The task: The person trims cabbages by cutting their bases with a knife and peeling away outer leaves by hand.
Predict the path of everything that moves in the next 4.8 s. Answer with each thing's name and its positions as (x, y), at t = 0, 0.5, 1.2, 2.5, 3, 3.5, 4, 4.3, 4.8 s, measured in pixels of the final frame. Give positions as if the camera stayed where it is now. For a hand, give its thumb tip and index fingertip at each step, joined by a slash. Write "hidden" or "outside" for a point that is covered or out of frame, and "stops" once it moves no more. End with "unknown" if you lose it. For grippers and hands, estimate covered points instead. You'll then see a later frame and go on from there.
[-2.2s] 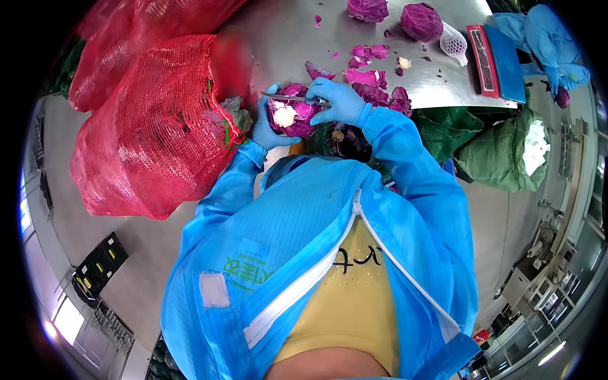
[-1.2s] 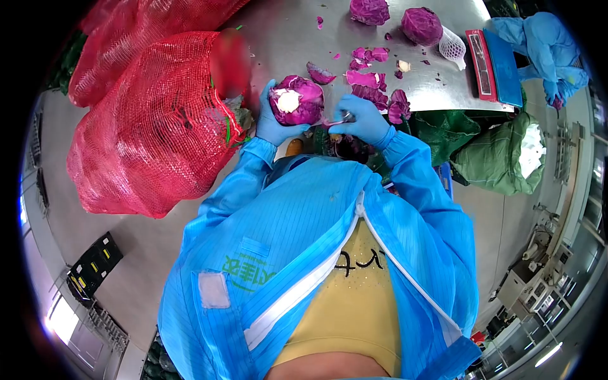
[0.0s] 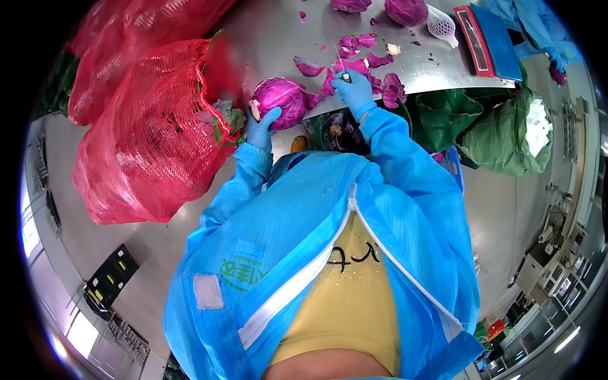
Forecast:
purple cabbage with white stem: (279, 103) (296, 101) (299, 100) (287, 100) (286, 104) (291, 105) (289, 106) (296, 105) (295, 106)
small steel knife: (342, 67) (320, 74) (336, 73) (329, 55) (294, 83) (337, 63) (299, 91) (294, 94) (307, 73)
left hand: (277, 110)/(258, 97) (306, 124)/(278, 78) (302, 125)/(281, 78) (290, 104)/(270, 87) (295, 109)/(267, 88) (300, 115)/(271, 88) (298, 116)/(272, 87) (304, 124)/(281, 83) (301, 125)/(279, 85)
right hand: (332, 82)/(334, 82) (315, 84)/(318, 82) (329, 88)/(333, 90) (325, 80)/(340, 58) (306, 100)/(309, 88) (337, 72)/(341, 64) (308, 101)/(309, 82) (316, 96)/(320, 87) (300, 83)/(311, 87)

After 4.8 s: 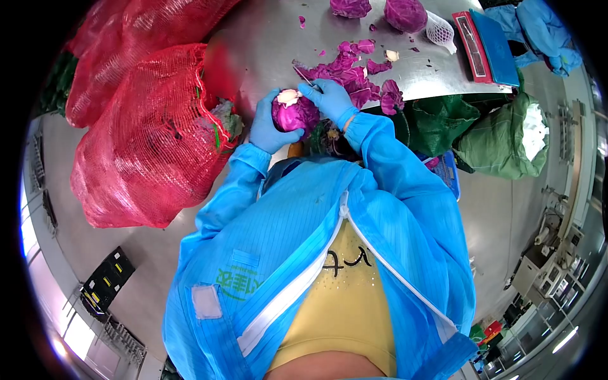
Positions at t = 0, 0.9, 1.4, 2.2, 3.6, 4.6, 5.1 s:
purple cabbage with white stem: (295, 112) (286, 103) (307, 102) (296, 99) (303, 97) (306, 98) (314, 102)
small steel knife: (307, 79) (364, 76) (332, 70) (318, 88) (310, 80) (319, 80) (329, 70)
left hand: (300, 132)/(278, 91) (256, 96)/(275, 91) (297, 132)/(278, 69) (312, 123)/(278, 83) (318, 118)/(284, 79) (322, 118)/(287, 79) (322, 125)/(291, 81)
right hand: (299, 90)/(310, 93) (344, 87)/(352, 79) (335, 91)/(316, 89) (322, 100)/(323, 82) (319, 91)/(321, 76) (328, 89)/(329, 78) (336, 85)/(331, 93)

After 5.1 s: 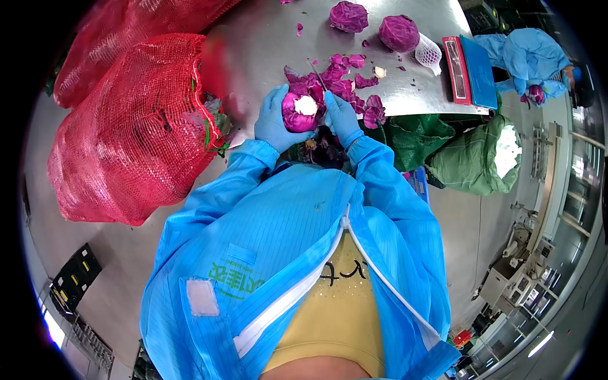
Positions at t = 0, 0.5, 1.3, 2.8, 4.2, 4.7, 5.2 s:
purple cabbage with white stem: (303, 109) (300, 115) (292, 124) (273, 119) (270, 122) (270, 117) (268, 116)
small steel knife: (320, 80) (324, 76) (339, 74) (324, 86) (296, 91) (299, 92) (312, 94)
left hand: (308, 133)/(284, 87) (305, 139)/(287, 92) (293, 150)/(283, 110) (286, 149)/(253, 105) (284, 145)/(243, 108) (282, 137)/(248, 108) (249, 110)/(263, 109)
right hand: (326, 96)/(318, 103) (327, 97)/(332, 97) (330, 90)/(336, 89) (321, 104)/(330, 93) (292, 110)/(299, 116) (302, 111)/(309, 107) (300, 105)/(312, 85)

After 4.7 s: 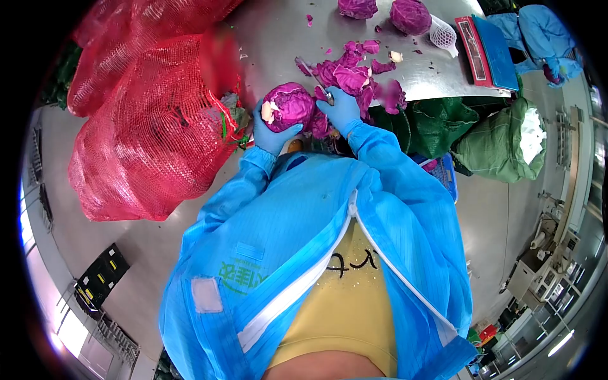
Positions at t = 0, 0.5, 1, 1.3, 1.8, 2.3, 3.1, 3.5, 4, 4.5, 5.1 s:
purple cabbage with white stem: (288, 107) (286, 106) (304, 110) (301, 97) (295, 107) (299, 110) (302, 102) (306, 109) (306, 96) (308, 99) (311, 99)
small steel knife: (315, 81) (327, 82) (332, 61) (354, 62) (318, 79) (316, 75) (330, 94) (325, 78) (322, 99) (314, 96) (316, 92)
left hand: (301, 126)/(265, 100) (266, 102)/(281, 100) (297, 128)/(292, 90) (307, 123)/(284, 77) (299, 139)/(264, 84) (304, 137)/(283, 85) (316, 123)/(272, 89) (307, 128)/(278, 74) (321, 119)/(282, 83) (316, 129)/(289, 78) (323, 123)/(293, 78)
right hand: (319, 100)/(327, 96) (316, 93)/(327, 73) (335, 79)/(339, 71) (363, 79)/(366, 66) (315, 99)/(308, 85) (317, 102)/(316, 97) (324, 108)/(329, 90) (314, 85)/(311, 73) (325, 112)/(333, 93) (324, 114)/(333, 91) (323, 107)/(332, 88)

